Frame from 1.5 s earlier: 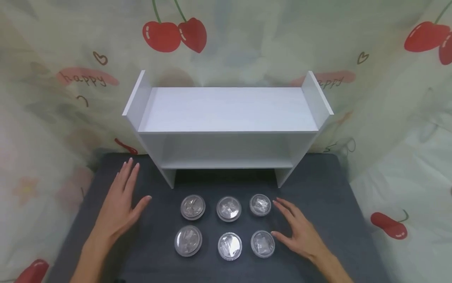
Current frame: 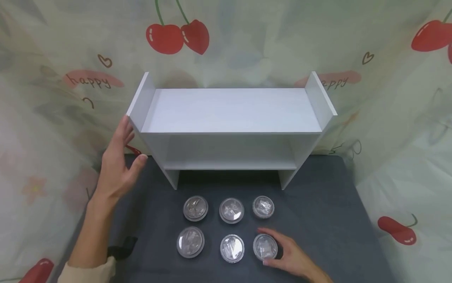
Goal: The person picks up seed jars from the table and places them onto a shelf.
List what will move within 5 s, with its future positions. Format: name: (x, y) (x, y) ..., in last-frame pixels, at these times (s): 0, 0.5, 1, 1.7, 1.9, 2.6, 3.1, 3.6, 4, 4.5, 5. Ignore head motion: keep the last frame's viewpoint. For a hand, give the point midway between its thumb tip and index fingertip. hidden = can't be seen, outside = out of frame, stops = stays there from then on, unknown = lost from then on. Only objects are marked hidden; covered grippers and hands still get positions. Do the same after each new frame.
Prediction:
clear seed jar with red label: (265, 246) (264, 246) (262, 237) (253, 222) (250, 215) (238, 197) (231, 180) (218, 160) (210, 135) (201, 114) (186, 105)
left hand: (141, 137) (140, 124) (139, 113) (137, 104) stops
right hand: (260, 241) (260, 243) (259, 234) (249, 216) (246, 209) (234, 192) (227, 177) (214, 157) (206, 133) (198, 110) (184, 100)

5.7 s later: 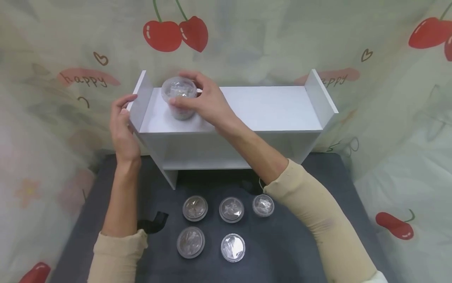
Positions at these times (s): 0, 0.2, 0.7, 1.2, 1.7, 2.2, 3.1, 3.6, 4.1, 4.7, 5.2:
right hand: (178, 89) (175, 89) (172, 90) (174, 89) (191, 87) (208, 96) (233, 135) (248, 162) (256, 180) (259, 191) (262, 196)

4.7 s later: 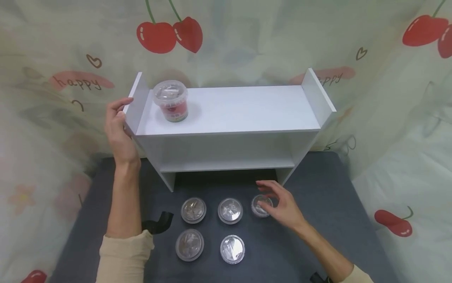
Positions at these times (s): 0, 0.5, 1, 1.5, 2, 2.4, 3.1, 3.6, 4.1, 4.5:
clear seed jar with red label: (262, 206) (262, 206) (262, 205) (262, 206) (263, 205) (263, 203) (268, 192) (268, 182) (266, 163) (263, 151)
right hand: (257, 191) (261, 196) (259, 201) (259, 202) (260, 202) (260, 200) (264, 187) (266, 178) (263, 159) (261, 147)

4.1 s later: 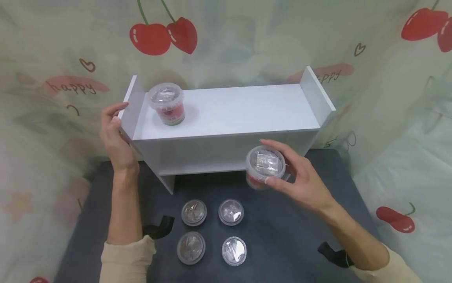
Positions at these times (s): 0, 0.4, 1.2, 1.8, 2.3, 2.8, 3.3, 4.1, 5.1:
clear seed jar with red label: (265, 167) (261, 154) (246, 117) (234, 100) (226, 98) (221, 97) stops
right hand: (262, 161) (260, 149) (245, 112) (235, 94) (226, 89) (221, 88) (222, 89) (234, 89) (253, 121)

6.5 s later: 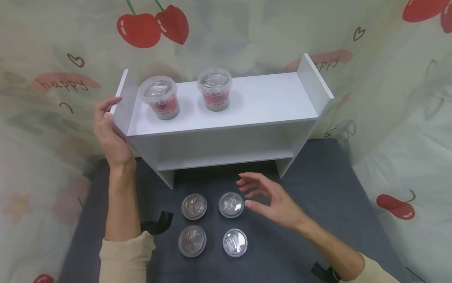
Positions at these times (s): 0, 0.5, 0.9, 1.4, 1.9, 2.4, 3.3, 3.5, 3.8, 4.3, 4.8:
clear seed jar with red label: (235, 243) (235, 243) (235, 243) (235, 243) (235, 243) (234, 242) (234, 243) (233, 244) (234, 242) (236, 237) (238, 229)
right hand: (242, 187) (239, 207) (237, 214) (232, 228) (231, 233) (231, 238) (231, 240) (231, 240) (231, 239) (232, 234) (234, 225)

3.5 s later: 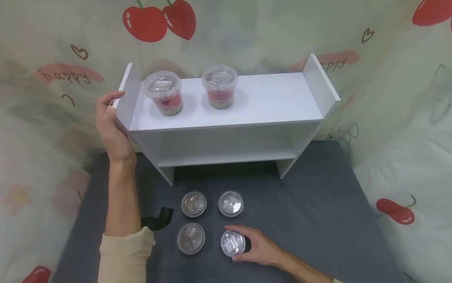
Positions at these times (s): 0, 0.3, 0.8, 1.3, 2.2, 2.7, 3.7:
clear seed jar with red label: (233, 243) (234, 242) (236, 236) (238, 228) (249, 200) (254, 190) (268, 165)
right hand: (230, 239) (230, 238) (232, 233) (234, 224) (246, 196) (252, 188) (268, 160)

